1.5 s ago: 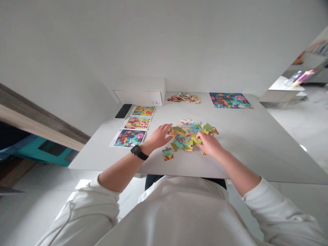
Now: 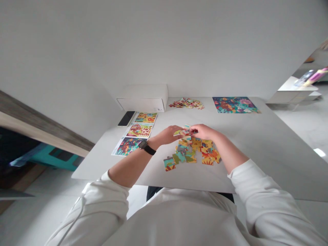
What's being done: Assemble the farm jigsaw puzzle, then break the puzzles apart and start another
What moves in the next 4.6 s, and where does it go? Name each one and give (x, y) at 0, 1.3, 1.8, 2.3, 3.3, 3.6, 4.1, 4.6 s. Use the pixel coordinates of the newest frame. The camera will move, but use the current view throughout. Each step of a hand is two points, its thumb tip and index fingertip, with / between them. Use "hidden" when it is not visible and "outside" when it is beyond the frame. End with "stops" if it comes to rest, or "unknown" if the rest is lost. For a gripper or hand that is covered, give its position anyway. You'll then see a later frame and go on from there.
left hand: (182, 135)/(183, 132) (179, 128)/(178, 129) (177, 136)/(175, 133) (173, 130)/(173, 124) (187, 137)/(186, 137) (197, 148)/(199, 141) (195, 150)/(203, 141) (201, 158)/(201, 145)
right hand: (191, 136)/(189, 136) (187, 136)/(183, 130) (183, 138)/(175, 134) (184, 148)/(181, 141) (197, 152)/(193, 145) (215, 153)/(210, 145) (210, 146)/(206, 138) (202, 143)/(203, 139)

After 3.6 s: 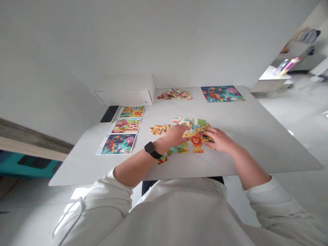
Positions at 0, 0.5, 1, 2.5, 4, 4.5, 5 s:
left hand: (189, 139)/(190, 132) (186, 141)/(194, 131) (192, 148)/(192, 135) (194, 152)/(197, 147) (171, 148)/(171, 136) (171, 142)/(169, 128) (184, 147)/(183, 130)
right hand: (205, 142)/(200, 134) (200, 136)/(197, 128) (193, 133)/(193, 130) (195, 126)/(193, 126) (192, 136)/(188, 129) (207, 147)/(207, 131) (198, 137)/(196, 124)

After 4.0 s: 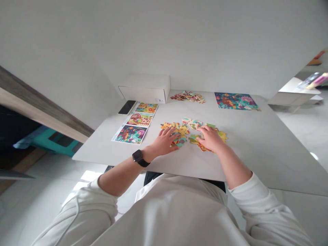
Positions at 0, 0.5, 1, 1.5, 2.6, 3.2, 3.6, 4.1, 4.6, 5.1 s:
yellow safari jigsaw puzzle: (191, 135) (197, 135) (197, 134) (196, 132) (194, 135) (195, 134) (196, 134) (197, 131) (188, 120) (177, 110)
left hand: (177, 146)/(179, 134) (178, 140)/(178, 127) (189, 147)/(191, 131) (192, 123)/(191, 115) (187, 145)/(190, 128) (189, 140)/(191, 123) (190, 135)/(192, 119) (194, 142)/(196, 127) (184, 129)/(186, 117) (173, 117)/(176, 108)
right hand: (198, 138)/(196, 131) (213, 151)/(215, 136) (205, 140)/(205, 127) (202, 128)/(201, 122) (197, 147)/(197, 131) (201, 146)/(201, 129) (205, 141)/(204, 128) (199, 142)/(199, 128) (191, 129)/(190, 117) (181, 118)/(180, 108)

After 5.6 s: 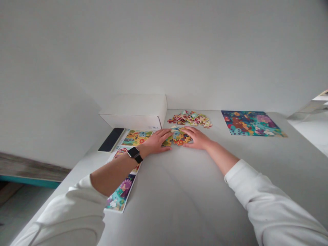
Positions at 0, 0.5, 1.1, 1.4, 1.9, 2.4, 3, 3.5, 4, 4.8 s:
dark blue forest jigsaw puzzle: (251, 123) (251, 123) (251, 123) (252, 123) (243, 123) (247, 124) (250, 177) (202, 174) (203, 174) (202, 180)
left hand: (172, 148)/(174, 134) (177, 146)/(178, 133) (178, 144)/(181, 133) (183, 146)/(185, 134) (222, 130)/(217, 122) (227, 125)/(226, 125) (220, 191)/(218, 182) (158, 199)/(161, 190) unknown
right hand: (183, 145)/(181, 130) (186, 143)/(184, 132) (187, 139)/(185, 129) (235, 118)/(236, 115) (269, 128)/(272, 126) (269, 131)/(270, 130) (288, 199)/(281, 187) (238, 190)/(237, 179) (229, 154)/(226, 150) (213, 153)/(215, 158)

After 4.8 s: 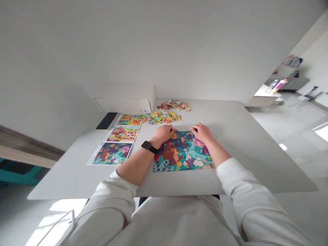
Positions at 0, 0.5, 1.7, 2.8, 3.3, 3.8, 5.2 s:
left hand: (176, 130)/(172, 134) (176, 123)/(173, 125) (173, 119)/(169, 123) (189, 134)/(184, 136) (188, 134)/(185, 135) (187, 133)/(185, 136) (163, 140)/(165, 132)
right hand: (191, 129)/(193, 132) (195, 120)/(201, 128) (195, 115)/(203, 123) (188, 114)/(194, 125) (189, 114)/(195, 125) (188, 114)/(196, 124) (185, 134)/(185, 133)

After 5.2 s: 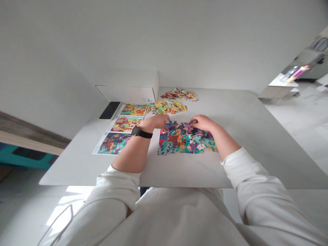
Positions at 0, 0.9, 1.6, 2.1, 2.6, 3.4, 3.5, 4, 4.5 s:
left hand: (167, 131)/(169, 122) (170, 125)/(170, 122) (174, 117)/(174, 119) (181, 139)/(181, 133) (184, 155)/(185, 154) (184, 147)/(183, 147) (184, 146)/(184, 146) (183, 145)/(187, 144) (164, 150)/(164, 137)
right hand: (190, 126)/(190, 124) (188, 131)/(187, 127) (187, 134)/(185, 131) (185, 134)/(185, 132) (190, 124)/(191, 125) (190, 149)/(192, 143) (190, 150)/(193, 144) (189, 148)/(193, 142) (194, 147)/(192, 141)

